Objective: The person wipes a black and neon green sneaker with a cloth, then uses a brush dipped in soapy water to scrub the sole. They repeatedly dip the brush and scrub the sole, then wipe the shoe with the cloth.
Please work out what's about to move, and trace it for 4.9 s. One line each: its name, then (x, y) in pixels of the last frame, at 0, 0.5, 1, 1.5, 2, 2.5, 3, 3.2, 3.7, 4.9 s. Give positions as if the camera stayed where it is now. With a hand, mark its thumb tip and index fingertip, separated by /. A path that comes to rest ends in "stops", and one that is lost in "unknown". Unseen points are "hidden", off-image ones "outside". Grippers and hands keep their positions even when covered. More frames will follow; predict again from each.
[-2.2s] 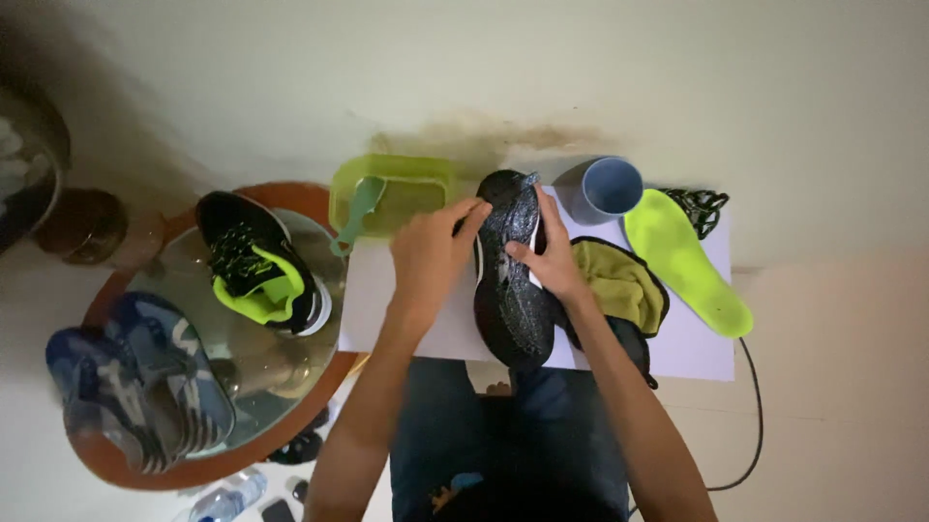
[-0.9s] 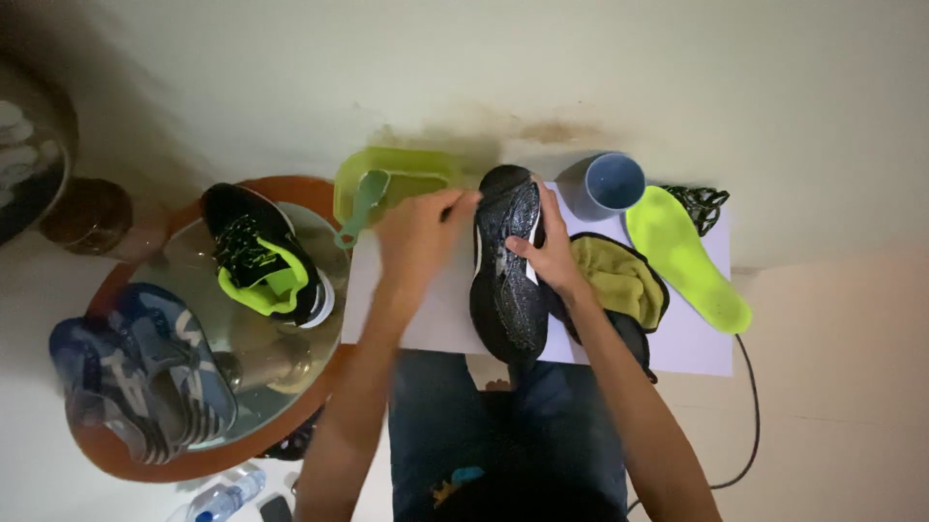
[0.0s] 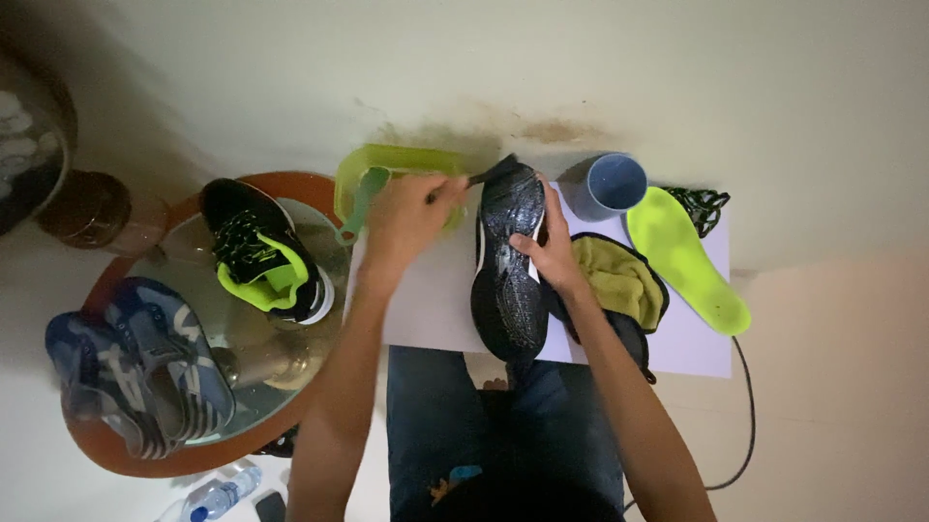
black toothbrush: (476, 178) (483, 228) (482, 284) (498, 264) (497, 216) (505, 323) (511, 334) (511, 344) (515, 348) (500, 362)
left hand: (464, 178)/(452, 211) (463, 239)/(438, 263) (459, 303)/(447, 304) (478, 272)/(460, 278) (480, 221)/(455, 238) (488, 329)/(476, 328) (492, 338)/(477, 339) (499, 348)/(475, 358) (504, 355)/(478, 362) (489, 355)/(465, 360)
right hand: (509, 234)/(537, 173) (513, 226)/(535, 173) (519, 223)/(536, 175) (536, 214)/(535, 175) (551, 197)/(531, 176) stops

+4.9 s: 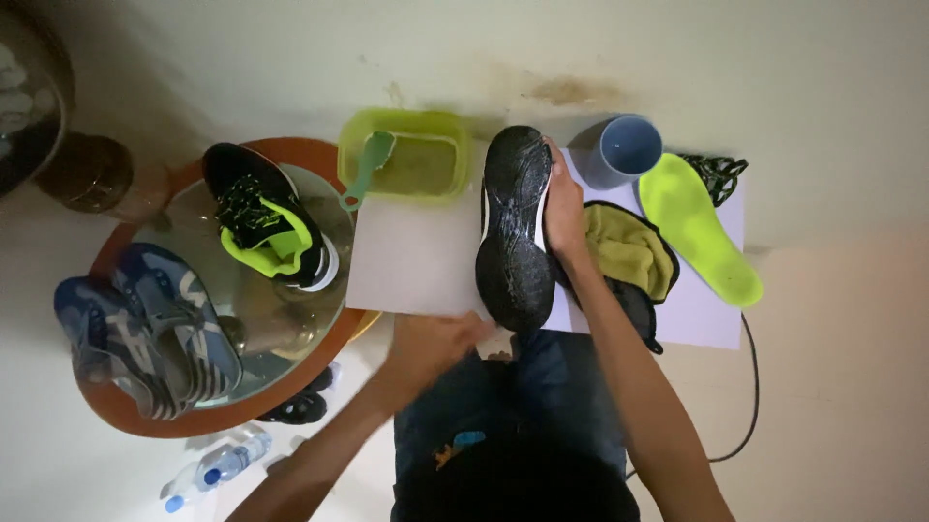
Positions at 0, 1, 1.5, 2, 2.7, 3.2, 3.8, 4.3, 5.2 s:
black toothbrush: (505, 331) (504, 332) (410, 160) (408, 159) (474, 285) (483, 269) (489, 304) (466, 302) (477, 296)
left hand: (495, 323)/(470, 329) (489, 337)/(470, 340) (404, 175)/(393, 173) (385, 169)/(382, 185) (448, 299)/(467, 284) (455, 301)/(471, 276) (484, 334)/(492, 319) (461, 343)/(467, 328) (473, 324)/(482, 319)

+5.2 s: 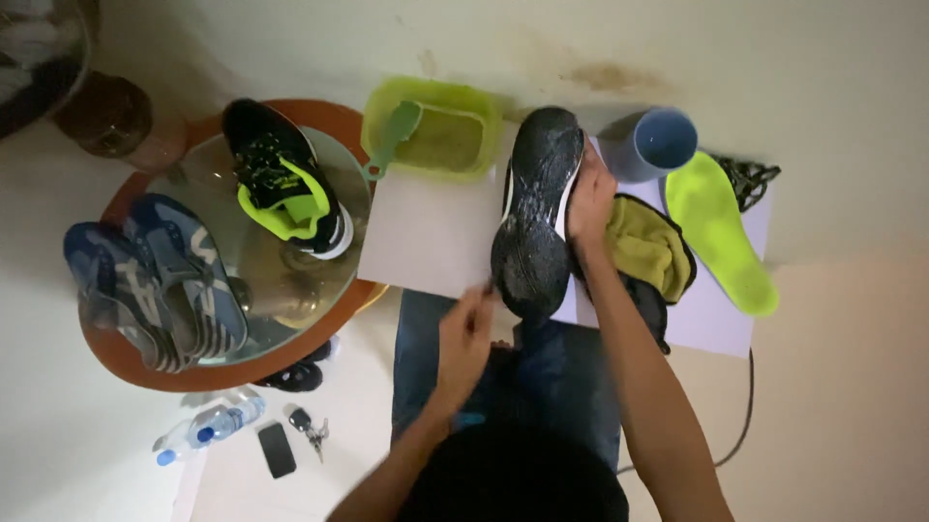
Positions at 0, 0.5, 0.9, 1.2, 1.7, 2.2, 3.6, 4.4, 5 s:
black toothbrush: (492, 278) (490, 285) (484, 247) (477, 297) (486, 288) (494, 294) (502, 222) stops
left hand: (485, 306)/(494, 301) (483, 311)/(492, 310) (473, 275)/(489, 270) (466, 330)/(481, 325) (480, 315)/(489, 307) (490, 317)/(501, 318) (493, 244)/(484, 253) stops

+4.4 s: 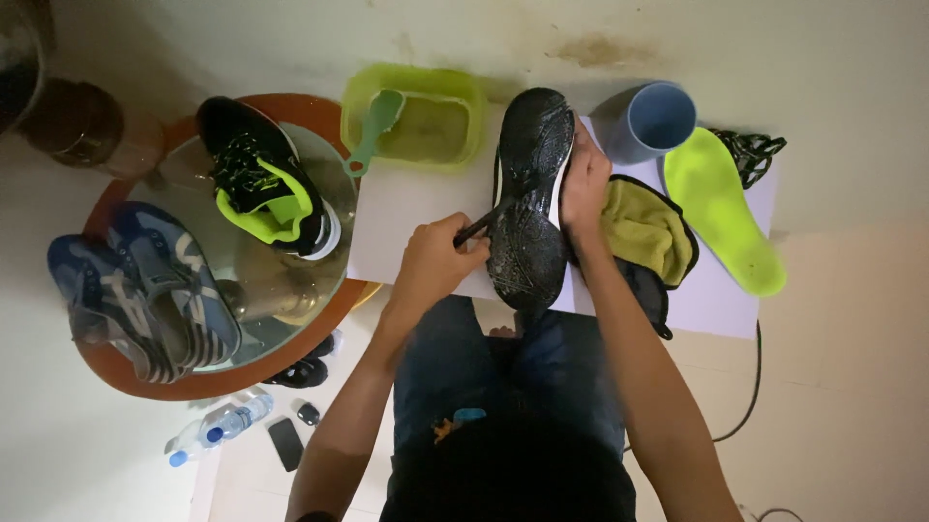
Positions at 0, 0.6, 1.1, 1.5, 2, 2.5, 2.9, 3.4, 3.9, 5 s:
black toothbrush: (489, 218) (492, 219) (487, 225) (503, 222) (506, 215) (485, 219) (508, 207) (511, 210) (491, 232) (488, 220)

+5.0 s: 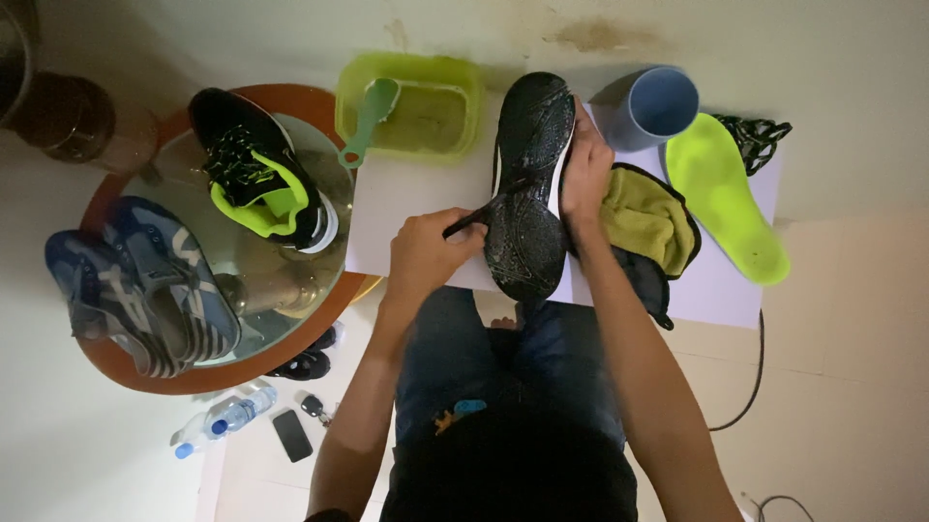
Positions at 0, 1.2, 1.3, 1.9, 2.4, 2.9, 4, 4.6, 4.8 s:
black toothbrush: (485, 212) (490, 220) (489, 216) (490, 214) (495, 208) (492, 207) (508, 208) stops
right hand: (586, 120)/(566, 92) (584, 124)/(563, 96) (586, 122)/(563, 94) (532, 210)/(567, 157) (500, 236)/(572, 168) (517, 234)/(570, 168) (582, 152)/(573, 128) (590, 154)/(573, 132) (591, 154)/(573, 131)

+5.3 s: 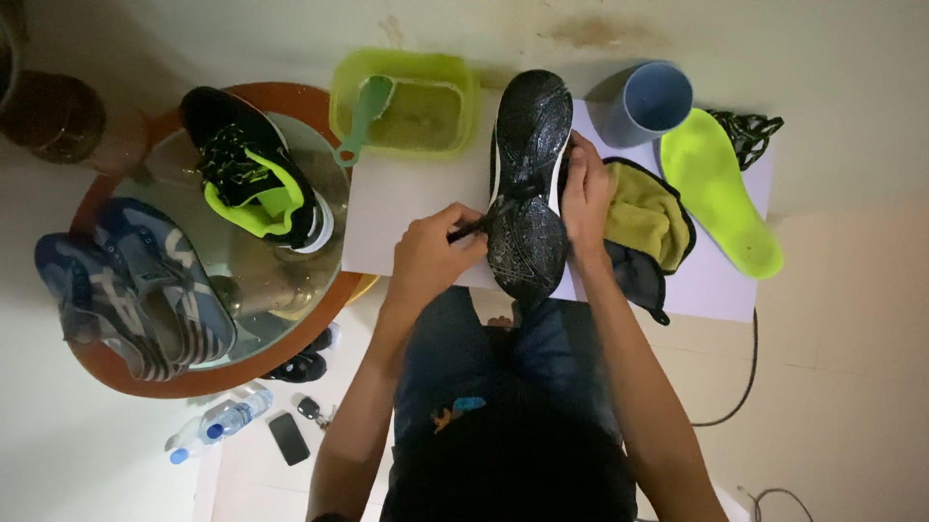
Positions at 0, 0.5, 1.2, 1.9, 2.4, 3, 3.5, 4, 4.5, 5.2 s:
black toothbrush: (489, 219) (493, 278) (481, 272) (475, 242) (472, 215) (478, 228) (478, 221) (474, 254) (498, 306) (528, 265)
left hand: (487, 232)/(478, 223) (483, 298)/(490, 308) (476, 299)/(483, 316) (467, 257)/(476, 296) (461, 239)/(469, 270) (471, 245)/(480, 284) (468, 236)/(474, 273) (462, 273)/(465, 306) (487, 324)/(481, 351) (516, 273)/(505, 313)
right hand: (585, 148)/(569, 129) (585, 141)/(566, 128) (577, 138)/(574, 122) (578, 132)/(568, 128) (583, 133)/(566, 138) (582, 132)/(564, 134) (581, 132)/(562, 149) (587, 135)/(570, 129) (584, 133)/(571, 124) (575, 136)/(567, 137)

